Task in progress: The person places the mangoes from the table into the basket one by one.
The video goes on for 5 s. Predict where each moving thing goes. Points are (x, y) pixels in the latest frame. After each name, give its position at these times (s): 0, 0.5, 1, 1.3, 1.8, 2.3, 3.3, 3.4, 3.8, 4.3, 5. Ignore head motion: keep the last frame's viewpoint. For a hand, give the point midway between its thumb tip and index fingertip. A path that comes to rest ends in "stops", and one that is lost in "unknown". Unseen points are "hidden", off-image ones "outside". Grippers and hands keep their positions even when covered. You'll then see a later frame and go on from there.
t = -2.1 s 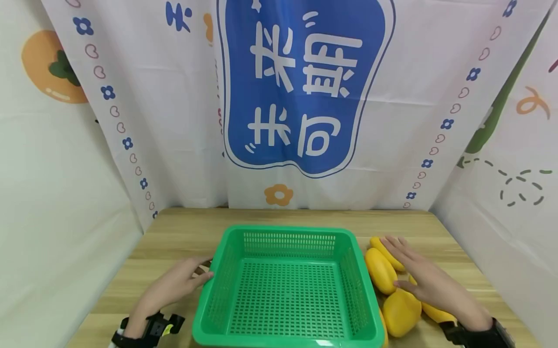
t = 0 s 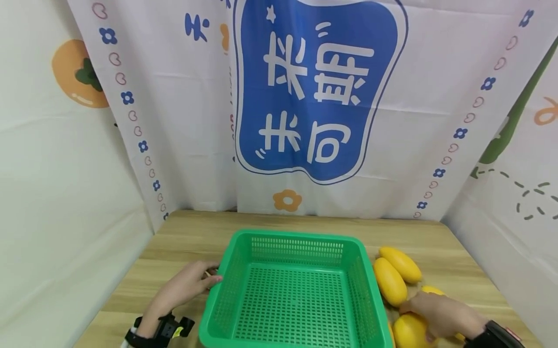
yellow mango: hidden (413, 334) (416, 335) (417, 329) (419, 319) (418, 310) (408, 303) (407, 303) (405, 301) (400, 299) (390, 298)

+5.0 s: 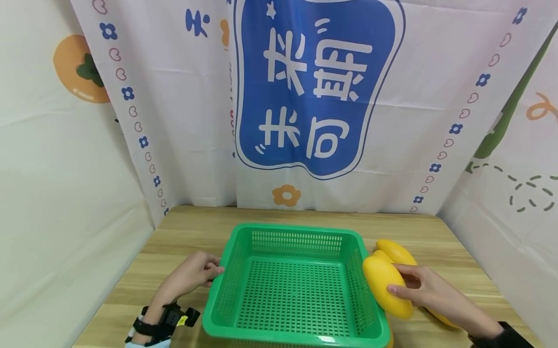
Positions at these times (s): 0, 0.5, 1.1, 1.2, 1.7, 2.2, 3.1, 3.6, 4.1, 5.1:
yellow mango: (387, 287) (381, 286) (373, 285) (371, 285) (362, 284) (352, 289) (339, 296) (333, 305) (335, 313) (333, 318)
right hand: (376, 276) (367, 275) (359, 274) (357, 275) (348, 273) (337, 279) (320, 291) (316, 303) (320, 309) (318, 316)

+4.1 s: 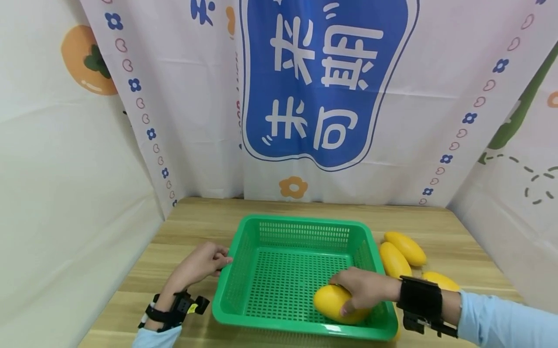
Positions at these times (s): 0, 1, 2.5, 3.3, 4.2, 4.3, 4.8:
right hand: (327, 300) (324, 307) (351, 264) (383, 254) (425, 253) (429, 253) (439, 259)

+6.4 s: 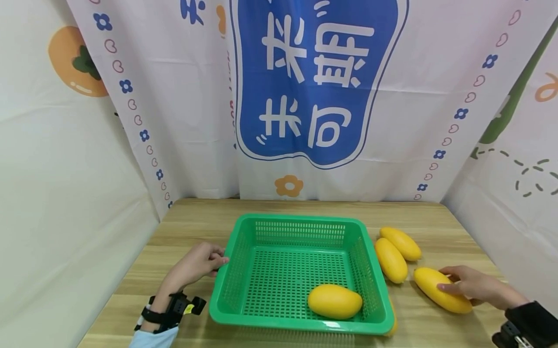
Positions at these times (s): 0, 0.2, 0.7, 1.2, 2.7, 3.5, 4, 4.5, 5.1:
yellow mango: (443, 291) (441, 292) (440, 294) (443, 291) (442, 285) (437, 281) (423, 280) (403, 276) (390, 270)
right hand: (428, 279) (428, 280) (423, 284) (425, 280) (426, 272) (419, 270) (407, 270) (389, 266) (376, 262)

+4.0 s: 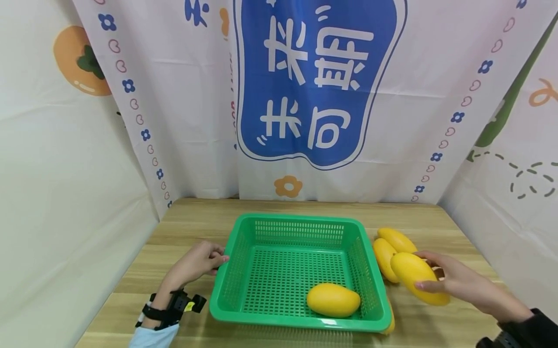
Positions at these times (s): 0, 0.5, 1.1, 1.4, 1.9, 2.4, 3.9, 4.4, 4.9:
yellow mango: (419, 278) (401, 274) (388, 268) (382, 266) (372, 263) (361, 260) (339, 264) (336, 270) (333, 273)
right hand: (404, 269) (387, 265) (374, 261) (366, 259) (354, 257) (344, 255) (323, 262) (321, 269) (319, 272)

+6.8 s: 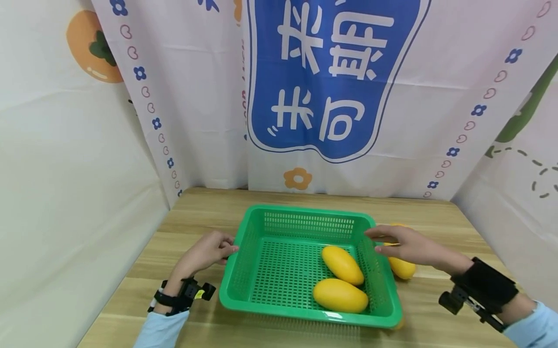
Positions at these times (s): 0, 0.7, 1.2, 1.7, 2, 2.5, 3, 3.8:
yellow mango: (401, 323) (401, 323) (401, 323) (401, 323) (401, 323) (402, 320) (402, 318) (405, 296)
right hand: (360, 242) (379, 241) (386, 263) (386, 283) (382, 287) (378, 288) (380, 291) (392, 278)

